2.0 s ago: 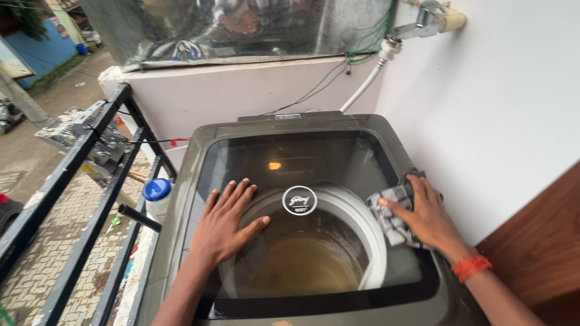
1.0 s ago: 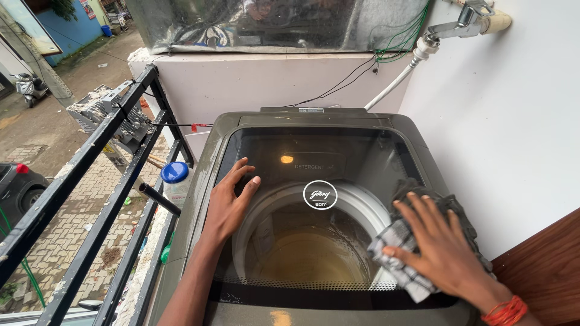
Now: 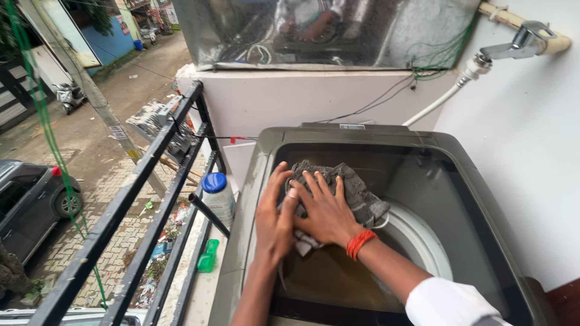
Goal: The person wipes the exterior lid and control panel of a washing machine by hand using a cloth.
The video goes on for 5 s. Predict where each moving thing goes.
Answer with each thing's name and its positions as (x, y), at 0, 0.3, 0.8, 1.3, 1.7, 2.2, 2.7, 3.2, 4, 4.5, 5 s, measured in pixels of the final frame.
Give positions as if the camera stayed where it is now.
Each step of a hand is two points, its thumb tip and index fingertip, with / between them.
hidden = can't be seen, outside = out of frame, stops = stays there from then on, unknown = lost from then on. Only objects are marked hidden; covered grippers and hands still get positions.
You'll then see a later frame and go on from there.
grey checked cloth: (333, 201) (316, 191) (322, 275) (383, 276) (405, 242) (368, 211) (371, 242) (399, 196) (327, 165) (327, 241) (388, 258)
left hand: (292, 191)/(286, 170) (281, 182)/(276, 158) (308, 188)/(310, 168) (408, 313)/(402, 248) (416, 263)/(397, 209) (384, 228)/(350, 194) (392, 257)/(402, 225) (427, 208)/(427, 178) (351, 169)/(340, 145) (353, 271)/(351, 225) (414, 307)/(408, 247)
right hand: (288, 220)/(297, 180) (273, 206)/(275, 176) (281, 320)/(281, 263) outside/(376, 285) (457, 246)/(454, 214) (453, 230)/(461, 203) (452, 234)/(459, 203) (446, 207)/(450, 186) (441, 192)/(448, 172) stops

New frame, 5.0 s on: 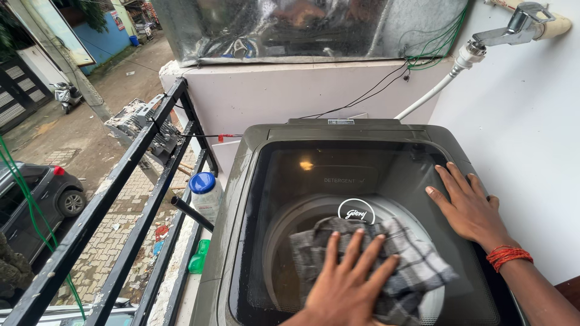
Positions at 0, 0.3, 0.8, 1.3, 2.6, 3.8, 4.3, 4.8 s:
grey checked cloth: (372, 267) (401, 273) (309, 268) (298, 191) (378, 166) (404, 145) (361, 137) (309, 134)
left hand: (398, 320)/(392, 255) outside/(424, 258) outside/(329, 250) (334, 212)/(312, 169) (415, 173)/(385, 142) (290, 146)/(271, 128) (284, 141)/(270, 130) (279, 133)/(262, 127)
right hand: (429, 193)/(439, 169) (428, 194)/(438, 170) (430, 196)/(438, 171) (423, 196)/(434, 171) (424, 184)/(433, 156) (380, 138)/(400, 124) (335, 134)/(349, 119) (278, 134)/(290, 121)

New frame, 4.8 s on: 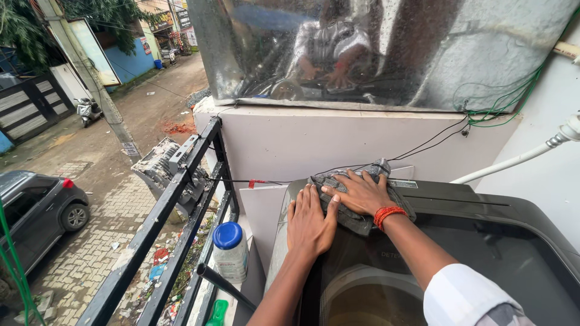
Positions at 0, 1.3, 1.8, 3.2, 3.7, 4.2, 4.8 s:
grey checked cloth: (361, 195) (535, 267) (558, 320) outside (525, 265) (493, 233) (395, 221)
left hand: (334, 199)/(310, 185) (329, 199)/(308, 185) (335, 204)/(308, 186) (320, 203)/(309, 194) (323, 203)/(313, 196) (315, 196)/(308, 192) (302, 192)/(305, 188)
right hand: (325, 193)/(336, 175) (520, 249)/(546, 234) (547, 302)/(568, 273) outside (516, 248)/(526, 226) (464, 220)/(474, 199) (361, 212)/(370, 188)

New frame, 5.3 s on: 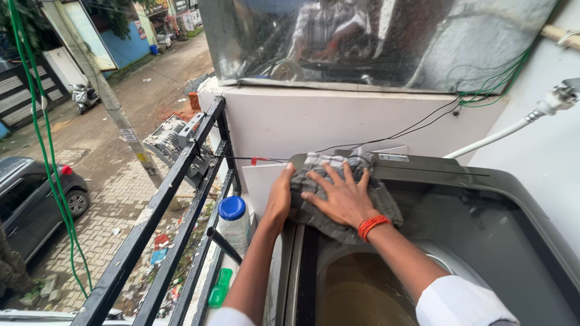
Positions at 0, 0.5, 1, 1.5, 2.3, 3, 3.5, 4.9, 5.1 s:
grey checked cloth: (340, 195) (331, 228) (318, 305) outside outside outside outside (504, 239) (475, 224)
left hand: (288, 164)/(293, 166) (282, 188)/(277, 183) (297, 266)/(300, 238) outside/(291, 318) outside outside outside (339, 284)/(324, 252) (329, 279)/(322, 251)
right hand: (304, 196)/(310, 173) (289, 245)/(292, 211) outside/(277, 280) outside outside outside outside (461, 226)/(467, 195) (434, 213)/(439, 183)

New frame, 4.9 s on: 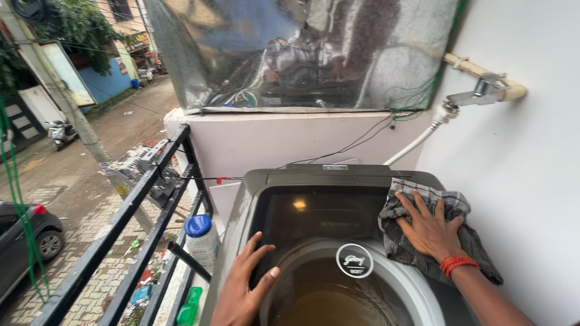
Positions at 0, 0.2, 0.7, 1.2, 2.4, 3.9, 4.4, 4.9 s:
grey checked cloth: (430, 228) (408, 218) (336, 219) (306, 265) (444, 297) outside outside outside
left hand: (277, 270)/(270, 247) (267, 266)/(268, 247) (259, 261)/(259, 246) (251, 259)/(247, 242) (240, 254)/(242, 242) (205, 323)/(223, 305) (193, 321)/(221, 304) outside/(215, 309)
right hand: (397, 221)/(400, 194) (376, 212)/(378, 186) (307, 220)/(303, 191) (280, 279)/(264, 243) (405, 290)/(410, 249) outside outside outside

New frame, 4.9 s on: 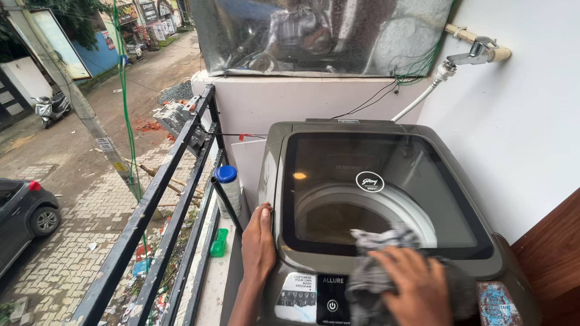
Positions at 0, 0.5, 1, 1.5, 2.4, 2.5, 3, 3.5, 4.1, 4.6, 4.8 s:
grey checked cloth: (403, 276) (401, 273) (302, 251) (284, 267) (470, 312) (486, 310) (514, 313) (493, 290) (476, 241) (466, 229) (465, 225)
left hand: (262, 210)/(268, 205) (251, 211)/(268, 210) (230, 217)/(255, 211) (234, 241)/(240, 232) (327, 232)/(312, 209) (342, 227)/(328, 207) (421, 225)/(410, 204) (423, 223)/(405, 202) (418, 230)/(403, 207) stops
right hand: (390, 296)/(375, 249) (385, 296)/(365, 247) (275, 257)/(265, 221) (244, 285)/(238, 257) outside/(434, 300) outside/(462, 296) (539, 309)/(529, 285) (509, 269)/(498, 266) (474, 205)/(476, 192) (448, 216)/(456, 186) (446, 215)/(455, 186)

